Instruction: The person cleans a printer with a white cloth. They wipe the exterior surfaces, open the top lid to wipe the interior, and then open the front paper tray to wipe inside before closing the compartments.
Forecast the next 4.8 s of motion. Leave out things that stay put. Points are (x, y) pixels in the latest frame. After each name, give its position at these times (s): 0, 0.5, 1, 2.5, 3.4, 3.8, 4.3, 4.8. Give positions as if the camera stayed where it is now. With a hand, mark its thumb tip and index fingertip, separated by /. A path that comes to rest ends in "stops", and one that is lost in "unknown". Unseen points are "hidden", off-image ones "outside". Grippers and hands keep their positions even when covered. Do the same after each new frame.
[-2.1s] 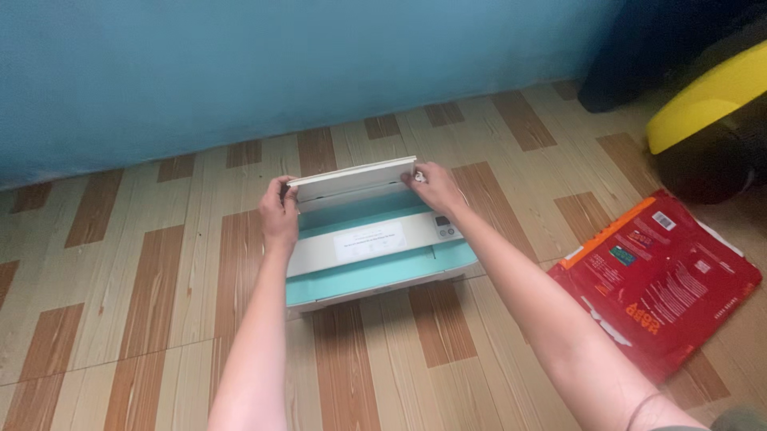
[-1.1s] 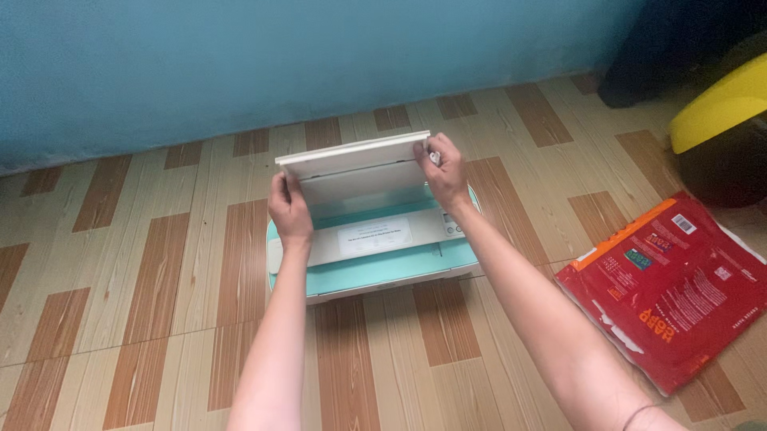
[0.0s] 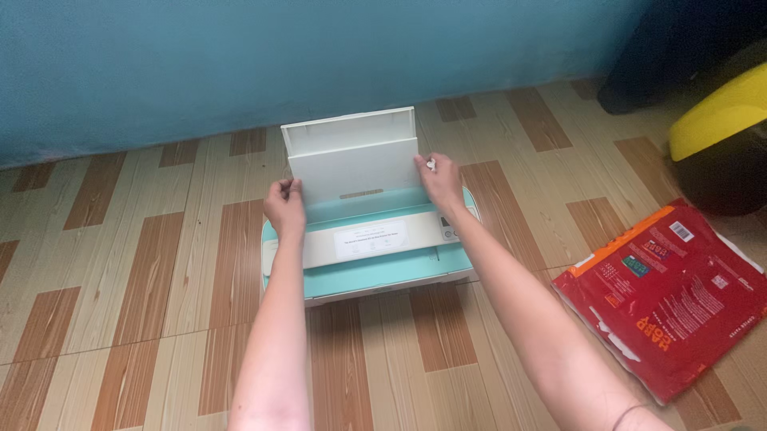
white cloth: (430, 164) (431, 172) (430, 166) (378, 270) (434, 311) (435, 325) (414, 326) (411, 300)
white extendable printer paper-support lid: (354, 158) (352, 159) (349, 156) (333, 189) stops
white fold-down printer tray door: (383, 289) (383, 289) (383, 289) (380, 295) (385, 292) (394, 294) (385, 304) (383, 311)
left hand: (296, 180)/(293, 183) (300, 187)/(290, 172) (304, 194)/(292, 181) (343, 323)/(342, 294) (347, 343)/(344, 310) (344, 356)/(351, 332) (344, 360)/(350, 335) (344, 349)/(345, 328)
right hand: (416, 157)/(424, 167) (414, 167)/(423, 168) (414, 164)/(422, 165) (374, 286)/(377, 276) (422, 277)/(422, 294) (428, 298)/(422, 312) (411, 325)/(399, 322) (403, 299)/(404, 299)

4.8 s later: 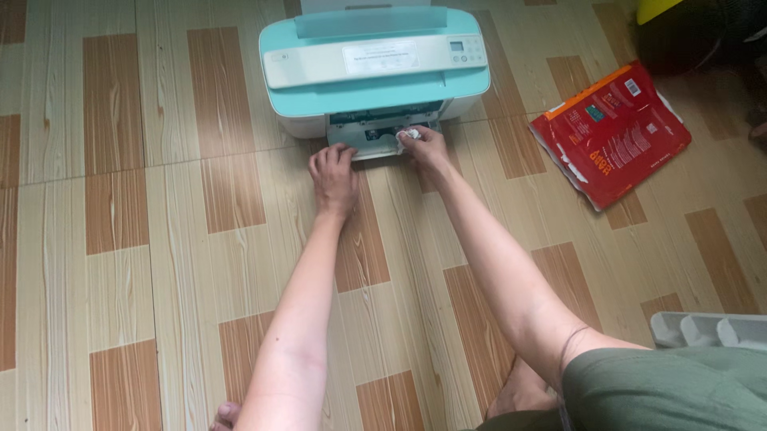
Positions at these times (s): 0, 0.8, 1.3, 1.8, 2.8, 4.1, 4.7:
white cloth: (407, 136) (366, 141) (367, 136) (342, 132) (357, 131) (360, 138) (354, 135)
left hand: (349, 171)/(353, 151) (335, 152)/(330, 159) (336, 156)/(334, 153) (336, 158)/(335, 155) (349, 135)/(351, 131) (337, 146)/(336, 152) (336, 147)/(338, 151)
right hand: (401, 135)/(400, 136) (365, 147)/(362, 138) (359, 151)/(357, 143) (342, 151)/(332, 133) (368, 135)/(364, 128) (365, 137)/(358, 133) (363, 136)/(353, 135)

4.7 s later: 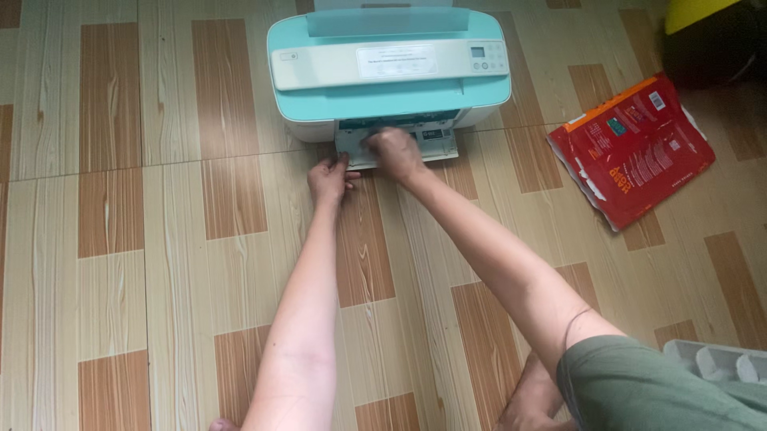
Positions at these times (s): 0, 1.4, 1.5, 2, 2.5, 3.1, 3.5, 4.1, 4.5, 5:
white cloth: (366, 142) hidden hidden hidden hidden hidden (355, 157) (344, 164) (347, 163) (350, 156)
right hand: (375, 145)/(364, 142) (380, 158)/(380, 155) (374, 153)/(375, 152) (368, 158)/(368, 156) (378, 156)/(375, 155) (382, 159)/(382, 155) (361, 153)/(357, 154) (352, 161)/(352, 157) (354, 161)/(354, 158) (353, 157)/(354, 147)

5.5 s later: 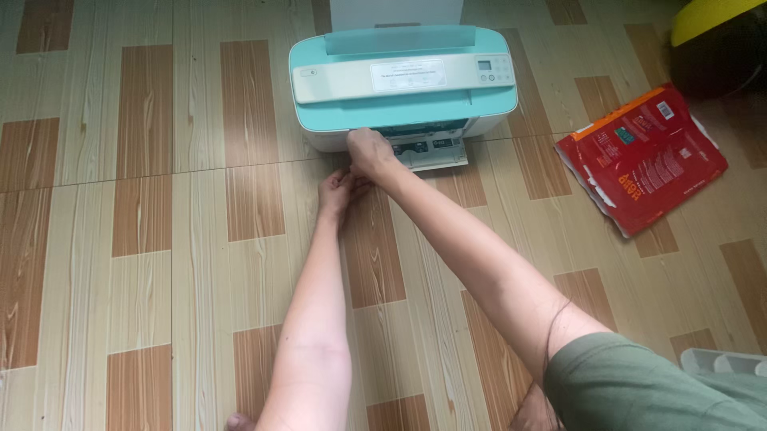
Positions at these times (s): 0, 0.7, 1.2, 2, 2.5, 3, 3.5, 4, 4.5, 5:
white cloth: (371, 160) (384, 157) (376, 158) (428, 151) (439, 151) (433, 154) (435, 159) (432, 145) (435, 144) hidden
left hand: (352, 172)/(360, 169) (354, 172)/(357, 166) (354, 170)/(356, 165) (353, 170)/(353, 165) (401, 192)/(411, 177) (404, 171)/(413, 173) stops
right hand: (359, 169)/(361, 154) (382, 159)/(385, 151) (386, 153)/(379, 153) (432, 155)/(430, 155) (443, 157)/(435, 151) (440, 160)/(429, 155) (434, 160)/(433, 154) (435, 146)/(430, 146) (438, 148)/(431, 146) (437, 139)/(440, 134)

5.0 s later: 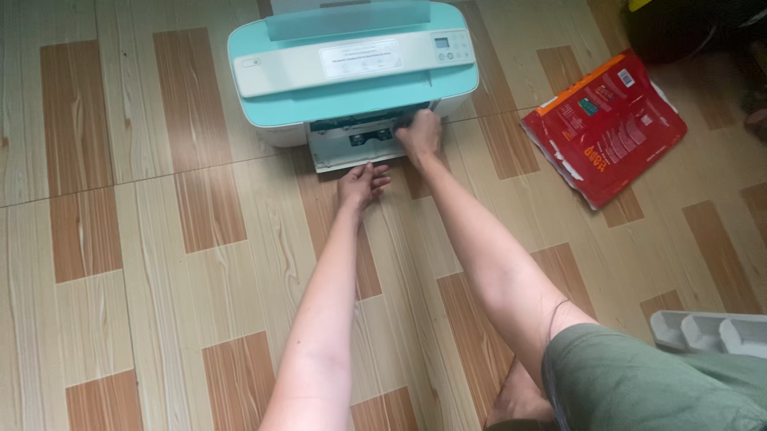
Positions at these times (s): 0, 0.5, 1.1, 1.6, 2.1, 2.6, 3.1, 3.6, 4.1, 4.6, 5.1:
white cloth: hidden hidden (389, 135) (391, 135) hidden hidden hidden hidden (409, 132) (414, 135) (418, 139)
right hand: (400, 125)/(403, 120) (397, 135)/(392, 134) (396, 134)/(389, 137) (397, 135)/(389, 135) (397, 133)/(390, 131) (395, 136)/(391, 136) (389, 141)/(384, 141) (395, 137)/(392, 136) (416, 128)/(414, 128) (391, 137)/(385, 137) (420, 141)/(417, 136)

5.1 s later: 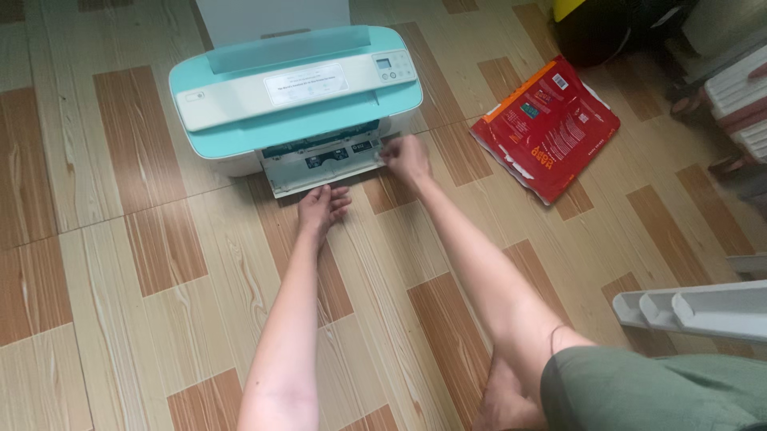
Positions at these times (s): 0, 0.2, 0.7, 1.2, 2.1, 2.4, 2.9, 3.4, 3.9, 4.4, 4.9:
white cloth: (383, 154) (376, 147) (359, 130) (346, 125) (301, 117) (278, 141) (259, 144) (276, 143) (235, 148) (227, 147) (238, 149)
white fold-down printer tray door: (325, 165) (325, 163) (343, 166) stops
left hand: (326, 185)/(338, 186) (328, 185)/(340, 189) (271, 153)/(266, 137) (273, 153)/(272, 136) (241, 158)/(244, 141) (242, 159)/(246, 144) (238, 162)/(245, 143) (210, 186)/(213, 162) (210, 205)/(211, 177) (230, 193)/(218, 162) (219, 196)/(218, 164)
right hand: (386, 157)/(382, 152) (383, 150)/(382, 144) (367, 132)/(365, 127) (352, 128)/(354, 128) (313, 114)/(310, 114) (288, 136)/(285, 138) (260, 145)/(261, 141) (276, 143)/(280, 142) (244, 140)/(238, 144) (243, 145)/(236, 148) (252, 148)/(239, 151)

